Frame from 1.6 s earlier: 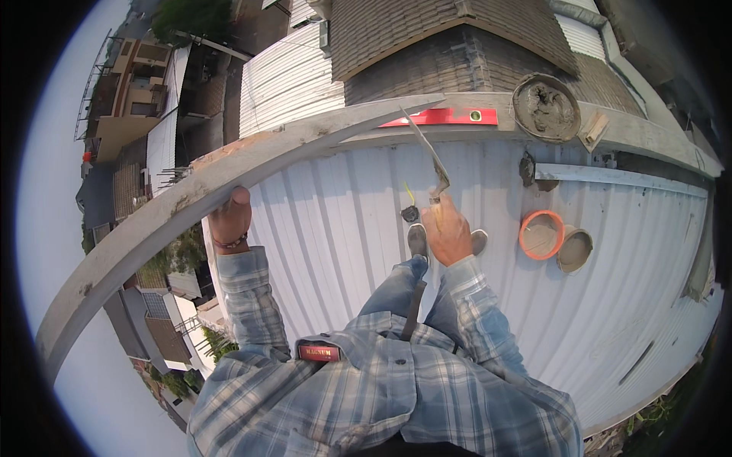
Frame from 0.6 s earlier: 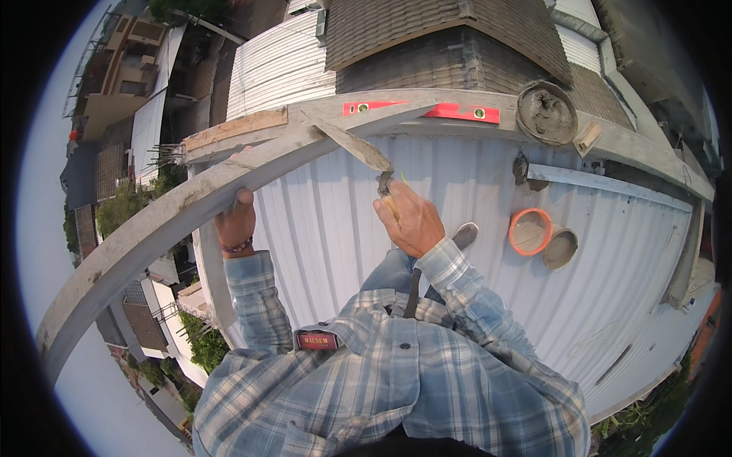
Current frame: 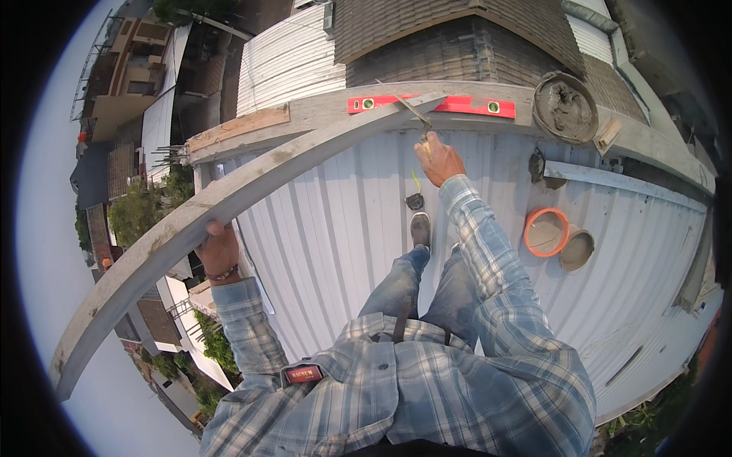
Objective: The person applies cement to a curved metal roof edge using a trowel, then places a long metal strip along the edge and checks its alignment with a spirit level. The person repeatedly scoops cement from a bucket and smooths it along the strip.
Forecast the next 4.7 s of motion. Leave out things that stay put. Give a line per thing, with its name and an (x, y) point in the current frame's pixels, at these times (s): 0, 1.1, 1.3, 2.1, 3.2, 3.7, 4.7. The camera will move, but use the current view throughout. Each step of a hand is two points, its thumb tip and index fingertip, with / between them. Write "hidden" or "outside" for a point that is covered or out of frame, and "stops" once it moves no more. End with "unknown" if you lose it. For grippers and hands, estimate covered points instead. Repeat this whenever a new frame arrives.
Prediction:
long metal straightedge strip: (223, 200) (205, 226) (197, 219) (212, 203) (205, 206) (226, 179) (115, 258)
wooden-handled trowel: (422, 119) (256, 238) (190, 266) (260, 208) (237, 239) (131, 340) (68, 352)
left hand: (209, 224)/(196, 190) (266, 200)/(252, 182) (271, 189)/(251, 171) (269, 185)/(254, 165) (255, 191)/(241, 172) (275, 191)/(259, 172) (262, 201)/(252, 180)
right hand: (430, 141)/(439, 135) (301, 278)/(285, 254) (253, 301)/(229, 281) (311, 246)/(286, 212) (292, 280)/(268, 243) (186, 359)/(144, 337) (113, 359)/(83, 336)

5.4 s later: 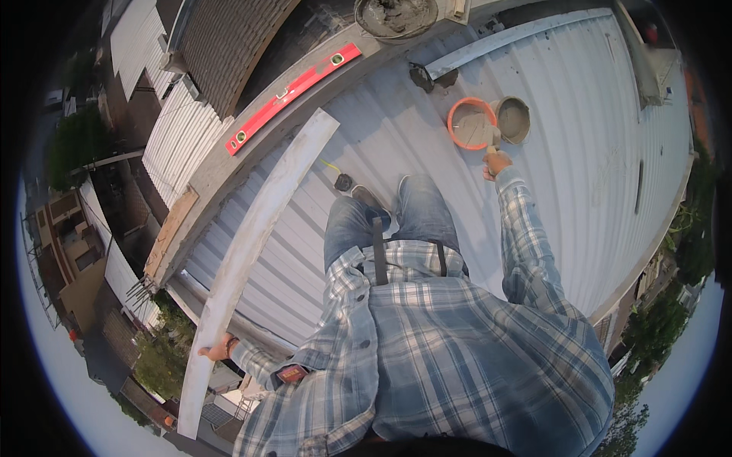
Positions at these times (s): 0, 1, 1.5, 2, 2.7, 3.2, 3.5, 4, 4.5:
long metal straightedge strip: (242, 254) (312, 184) (330, 140) (329, 132) (330, 130) (331, 132) (336, 129) (323, 147) (338, 129)
wooden-handled trowel: (488, 137) (518, 129) stops
left hand: (196, 353)/(204, 346) (236, 254)/(238, 244) (253, 197)/(256, 189) (258, 185)/(262, 177) (258, 185)/(263, 181) (261, 185)/(266, 180) (265, 179)/(274, 179) (279, 175)/(289, 188) (266, 192)/(274, 194)
right hand: (482, 156)/(486, 154) (528, 129)/(539, 129) (410, 86)/(410, 86) (408, 81)/(409, 81) (408, 80)/(409, 81) (407, 84)/(408, 85) (409, 82)/(410, 83) (418, 79)/(418, 84) (417, 81)/(416, 84)

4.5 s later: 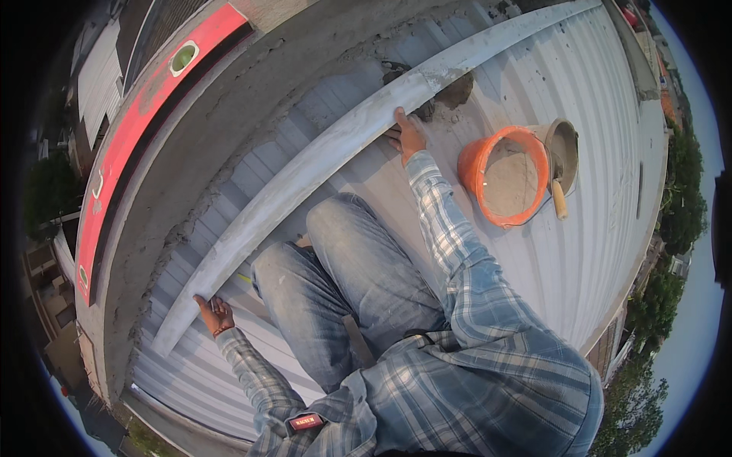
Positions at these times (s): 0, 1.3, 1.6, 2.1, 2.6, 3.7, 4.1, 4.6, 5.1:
long metal straightedge strip: (274, 200) (260, 200) stops
left hand: (192, 295)/(206, 293) (358, 153)/(356, 107) (356, 153)/(355, 108) (357, 153)/(356, 108) (358, 154)/(356, 107) (362, 157)/(356, 110) (359, 154)/(356, 106) stops
right hand: (398, 108)/(396, 114) (389, 118)/(383, 125) (387, 119)/(381, 126) (387, 118)/(380, 125) (389, 117)/(382, 126) (393, 68)/(398, 86) (410, 116)/(405, 126) (401, 111)/(399, 117) (395, 118)/(396, 122)

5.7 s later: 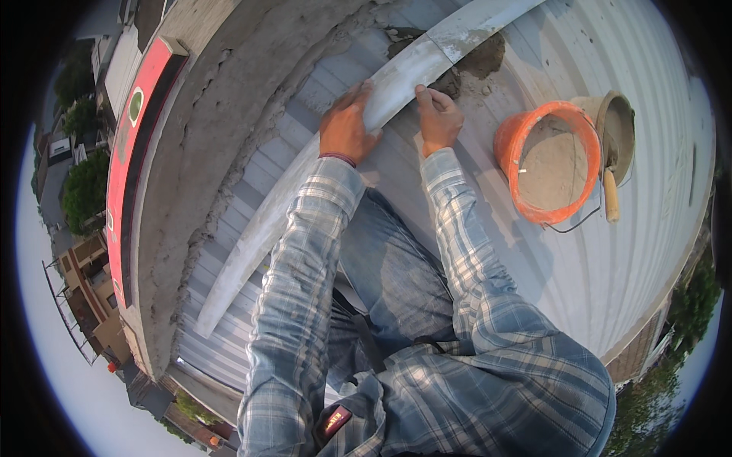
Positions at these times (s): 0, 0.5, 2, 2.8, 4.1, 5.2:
long metal straightedge strip: (293, 183) (297, 182) (275, 179) stops
black tape measure with yellow tape: hidden hidden hidden (313, 292) (312, 319) (312, 339)
left hand: (376, 130)/(369, 81) (378, 127)/(370, 80) (296, 299)/(274, 283) (322, 280)/(310, 284) (317, 306)/(315, 323) (293, 329)/(283, 336)
right hand: (419, 88)/(422, 91) (419, 89)/(423, 92) (333, 244)/(341, 239) (346, 224)/(355, 218) (338, 219)/(346, 214) (618, 161)/(631, 153)

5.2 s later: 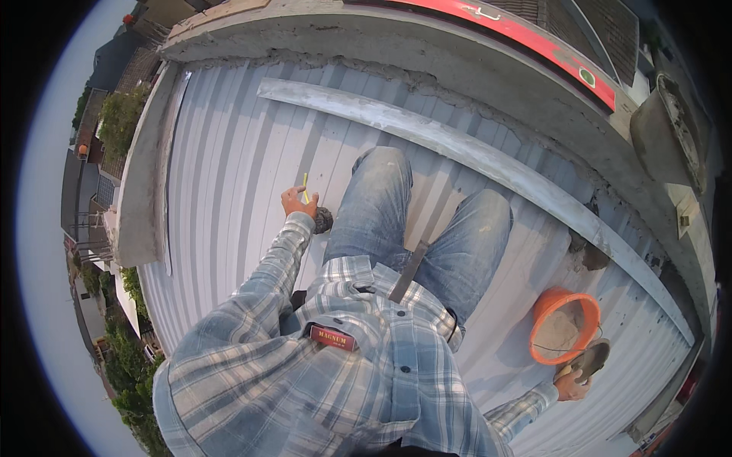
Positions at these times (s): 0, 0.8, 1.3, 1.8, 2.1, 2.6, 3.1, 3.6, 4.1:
left hand: (315, 196)/(302, 188) (395, 204)/(387, 187) (386, 199)/(380, 183) (383, 199)/(376, 184) (387, 204)/(380, 188) (398, 209)/(390, 193) stops
right hand: (581, 371)/(590, 376) (441, 233)/(446, 221) (446, 225)/(447, 219) (442, 222)/(445, 216) (447, 223)/(449, 216) (451, 223)/(455, 216) stops

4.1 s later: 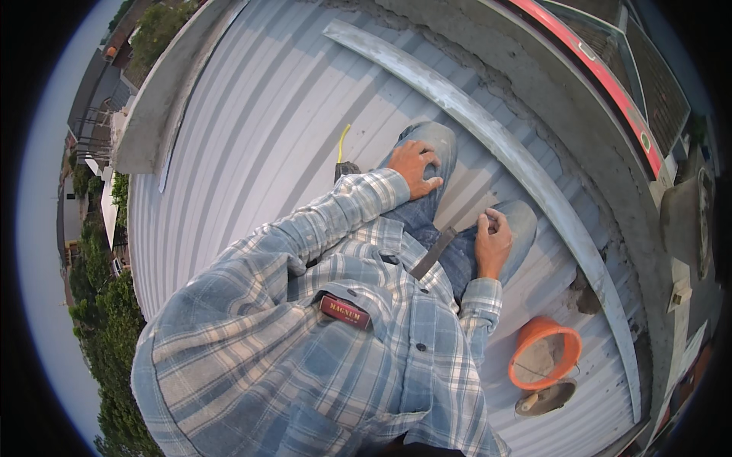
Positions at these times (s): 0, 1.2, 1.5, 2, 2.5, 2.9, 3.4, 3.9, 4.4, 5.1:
wooden-handled trowel: (535, 399) (535, 399) (535, 399) (535, 399) (535, 399) (535, 399) (535, 399) (535, 399) (535, 399) (532, 422)
left hand: (437, 181)/(434, 165) (427, 174)/(426, 157) (423, 169)/(422, 153) (419, 165)/(418, 151) (420, 165)/(418, 150) (424, 171)/(422, 155) (434, 181)/(431, 165) (444, 177)/(442, 160) (420, 166)/(420, 150) (417, 163)/(418, 148)
right hand: (484, 216)/(489, 211) (480, 213)/(481, 208) (479, 213)/(478, 209) (476, 209)/(475, 204) (475, 207)/(474, 202) (478, 215)/(477, 209) (480, 215)/(485, 210) (492, 216)/(496, 210) (552, 411)/(552, 419) (523, 427)/(518, 437)

